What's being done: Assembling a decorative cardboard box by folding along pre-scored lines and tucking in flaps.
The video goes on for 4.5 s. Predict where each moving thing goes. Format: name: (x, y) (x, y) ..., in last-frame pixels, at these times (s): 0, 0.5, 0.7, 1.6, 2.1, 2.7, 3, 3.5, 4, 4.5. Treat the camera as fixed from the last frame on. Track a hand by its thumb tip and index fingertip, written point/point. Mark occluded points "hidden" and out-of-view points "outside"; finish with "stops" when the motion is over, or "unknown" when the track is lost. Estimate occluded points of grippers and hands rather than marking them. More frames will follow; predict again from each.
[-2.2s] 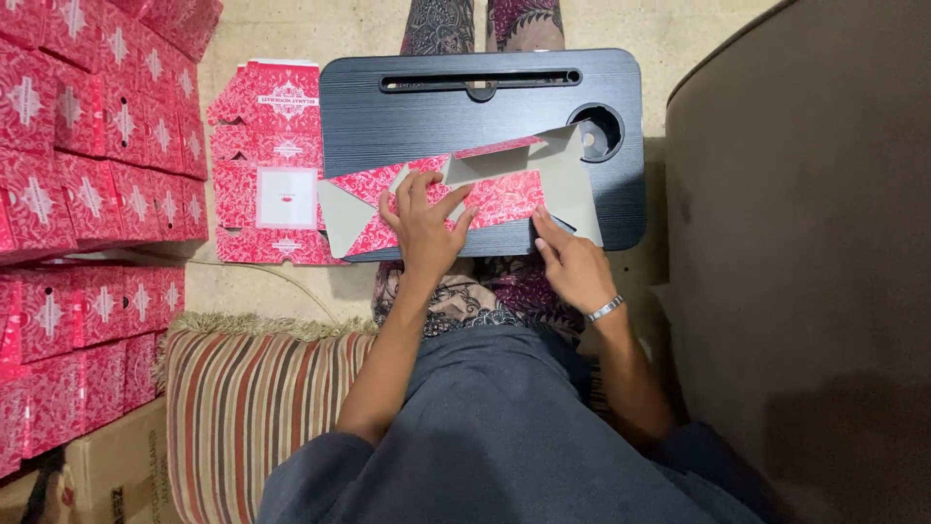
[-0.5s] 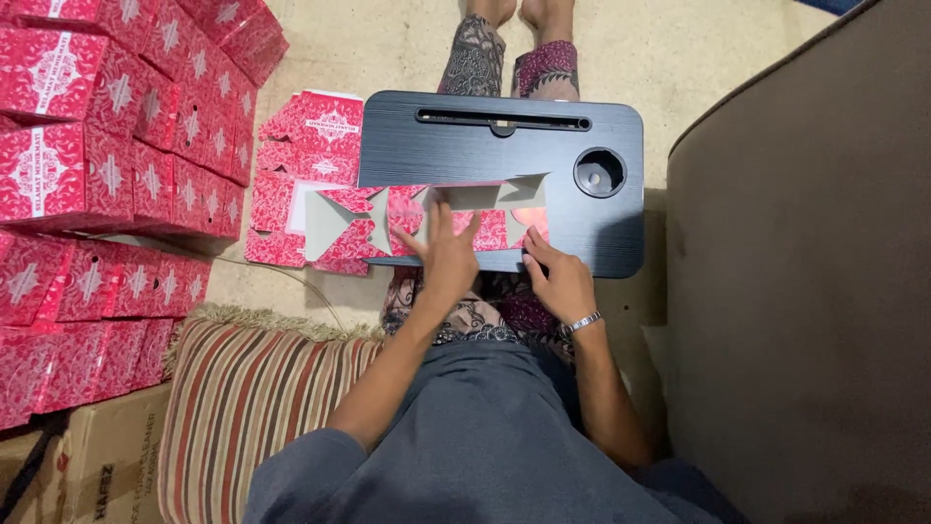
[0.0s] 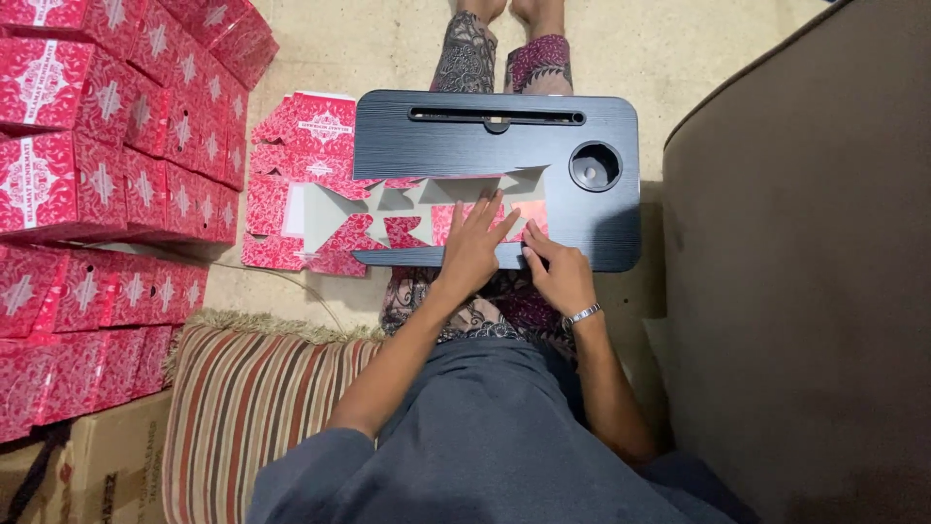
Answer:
pink patterned cardboard box: (444, 218) (442, 219) (440, 220) (442, 217) (444, 229) (437, 263) (455, 292) (488, 300) (488, 325) (487, 334)
left hand: (486, 247)/(519, 210) (511, 233)/(520, 211) (512, 233)/(519, 211) (512, 233)/(518, 211) (470, 229)/(454, 176) (471, 275)/(487, 216) (486, 276)/(505, 225) (477, 311)/(479, 300) (486, 320)/(490, 297) (483, 337)/(490, 313)
right hand: (526, 252)/(520, 231) (520, 265)/(509, 242) (525, 263)/(513, 241) (515, 271)/(512, 246) (538, 240)/(560, 209) (515, 266)/(516, 263) (528, 264)/(531, 261) (559, 258)/(557, 263) (531, 292)/(534, 286) (496, 334)/(519, 302)

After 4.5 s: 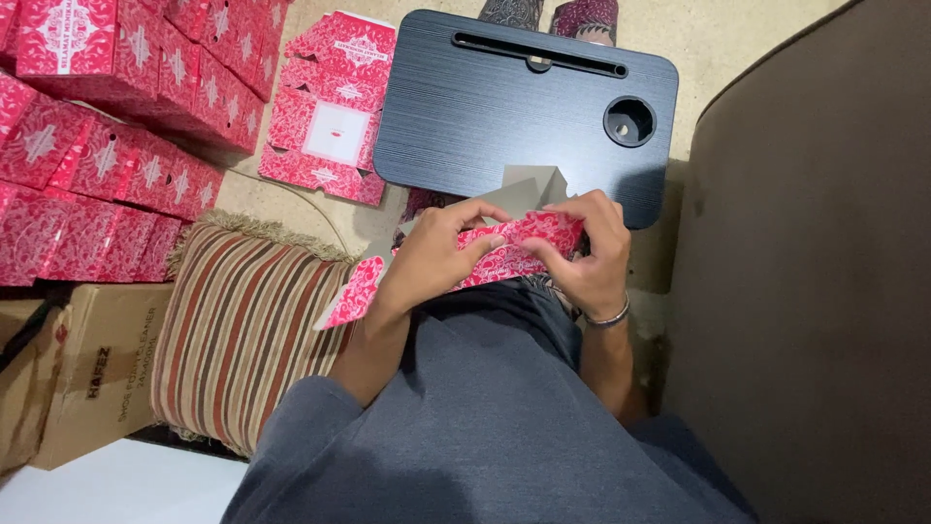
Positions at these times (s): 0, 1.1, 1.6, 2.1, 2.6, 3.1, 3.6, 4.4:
pink patterned cardboard box: (506, 237) (499, 236) (491, 244) (501, 208) (493, 192) (492, 186) (513, 129) (463, 139)
left hand: (502, 238)/(513, 217) (504, 242)/(520, 224) (502, 254)/(506, 203) (455, 208)/(433, 161) (480, 199)/(458, 154) (505, 220)/(503, 183) (507, 198)/(511, 164) (460, 182)/(455, 176)
right hand: (516, 238)/(543, 210) (513, 233)/(522, 205) (524, 232)/(513, 204) (587, 213)/(586, 188) (570, 213)/(576, 184) (539, 220)/(534, 202) (540, 191)/(527, 187) (475, 239)/(467, 207)

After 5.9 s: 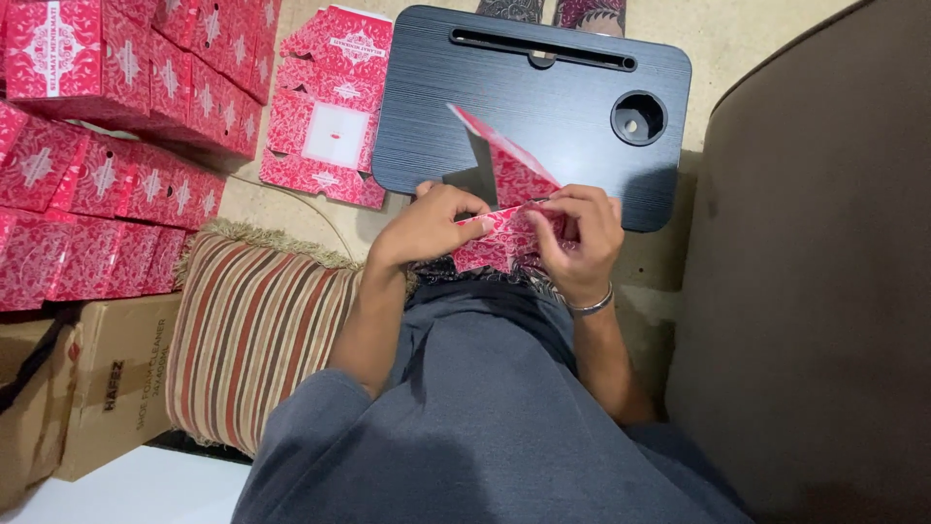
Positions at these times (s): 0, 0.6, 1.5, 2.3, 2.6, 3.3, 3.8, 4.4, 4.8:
pink patterned cardboard box: (505, 211) (499, 208) (518, 177) (539, 153) (542, 150) (516, 249) (509, 263) (502, 254) (528, 207)
left hand: (490, 223)/(485, 237) (492, 230)/(491, 223) (522, 219)/(510, 198) (521, 247)/(535, 239) (508, 156)/(489, 83) (495, 199)/(508, 196) (511, 218)/(520, 226) (485, 205)/(511, 208) (506, 155)/(513, 146)
right hand: (526, 209)/(541, 206) (510, 231)/(502, 222) (540, 215)/(533, 209) (542, 211)/(591, 187) (561, 154)/(575, 128) (568, 196)/(552, 199) (528, 225)/(529, 226) (575, 222)/(577, 217) (591, 189)/(596, 174)

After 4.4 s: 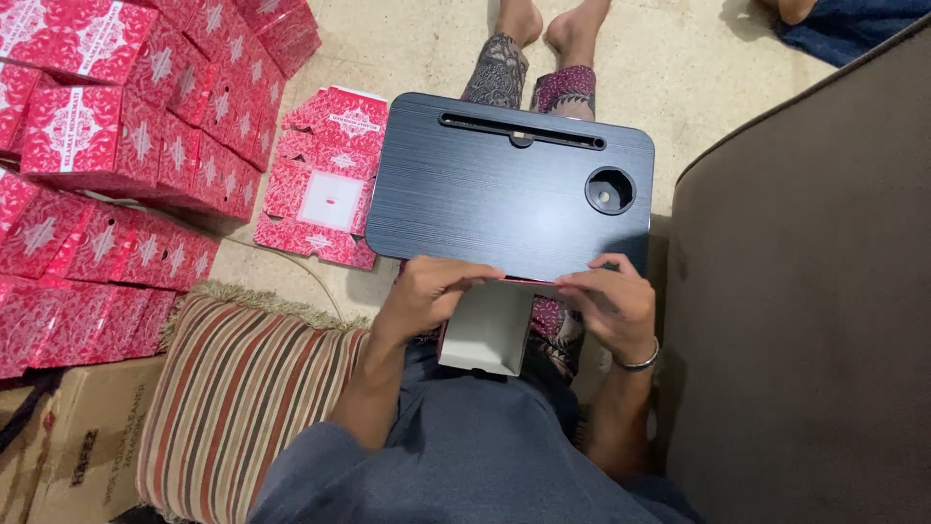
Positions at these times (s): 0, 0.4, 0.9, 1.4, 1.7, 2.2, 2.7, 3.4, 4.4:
pink patterned cardboard box: (490, 320) (513, 277) (510, 261) (521, 262) (519, 262) (518, 263) (518, 260) (518, 259) (520, 231)
left hand: (474, 275)/(498, 278) (492, 230)/(498, 222) (453, 242)/(454, 228) (473, 256)/(466, 238) (480, 256)/(470, 235) (480, 258)/(472, 238) (475, 251)/(471, 232) (478, 252)/(473, 232) (486, 246)/(486, 244)
right hand: (558, 289)/(559, 284) (570, 260)/(574, 246) (560, 254)/(569, 250) (565, 255)/(569, 254) (566, 255)/(567, 252) (561, 257)/(571, 250) (564, 248)/(575, 240) (561, 251)/(575, 241) (552, 266)/(560, 258)

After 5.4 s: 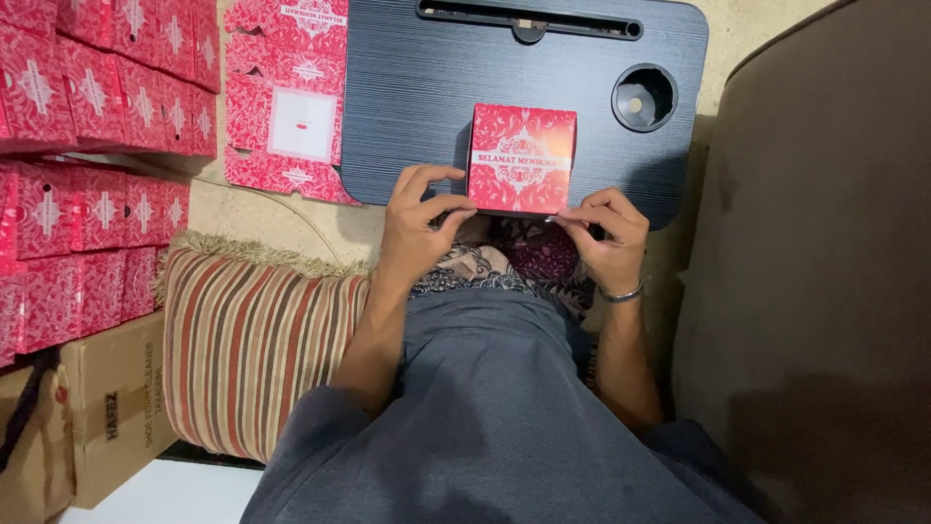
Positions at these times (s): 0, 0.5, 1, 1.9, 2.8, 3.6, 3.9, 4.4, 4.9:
pink patterned cardboard box: (521, 162) (520, 160) (522, 158) (502, 179) (429, 90) outside outside outside hidden
left hand: (473, 204)/(471, 208) (471, 203)/(473, 205) (471, 188)/(457, 159) (457, 189)/(449, 146) (458, 149)/(420, 65) outside outside outside outside
right hand: (555, 211)/(561, 213) (554, 210)/(558, 212) (577, 195)/(591, 164) (486, 255)/(526, 233) (458, 135)/(476, 136) (473, 149)/(471, 142) (478, 147)/(473, 138) (484, 144)/(478, 134) (494, 139)/(490, 133)

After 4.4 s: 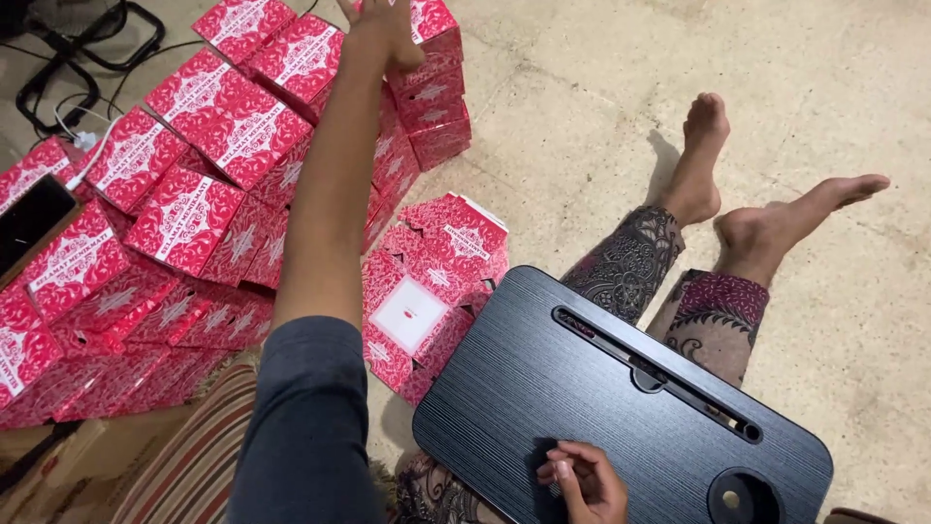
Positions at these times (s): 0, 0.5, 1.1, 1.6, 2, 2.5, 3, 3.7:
flat pink cardboard box blank: (426, 290) (426, 290) (426, 290) (426, 290) (426, 290) (409, 305) (404, 303) (308, 326)
left hand: (412, 59)/outside (504, 176)/(509, 139) (466, 133)/(435, 97) (452, 126)/(422, 96) (467, 128)/(442, 95) (402, 355)/(432, 328) (404, 362)/(414, 361) (247, 352)/(255, 337)
right hand: (559, 461)/(558, 445) (571, 460)/(569, 447) (586, 477)/(582, 456) (589, 475)/(586, 455) (590, 465)/(583, 446) (572, 458)/(567, 442) (561, 462)/(558, 445) (556, 461)/(553, 444)

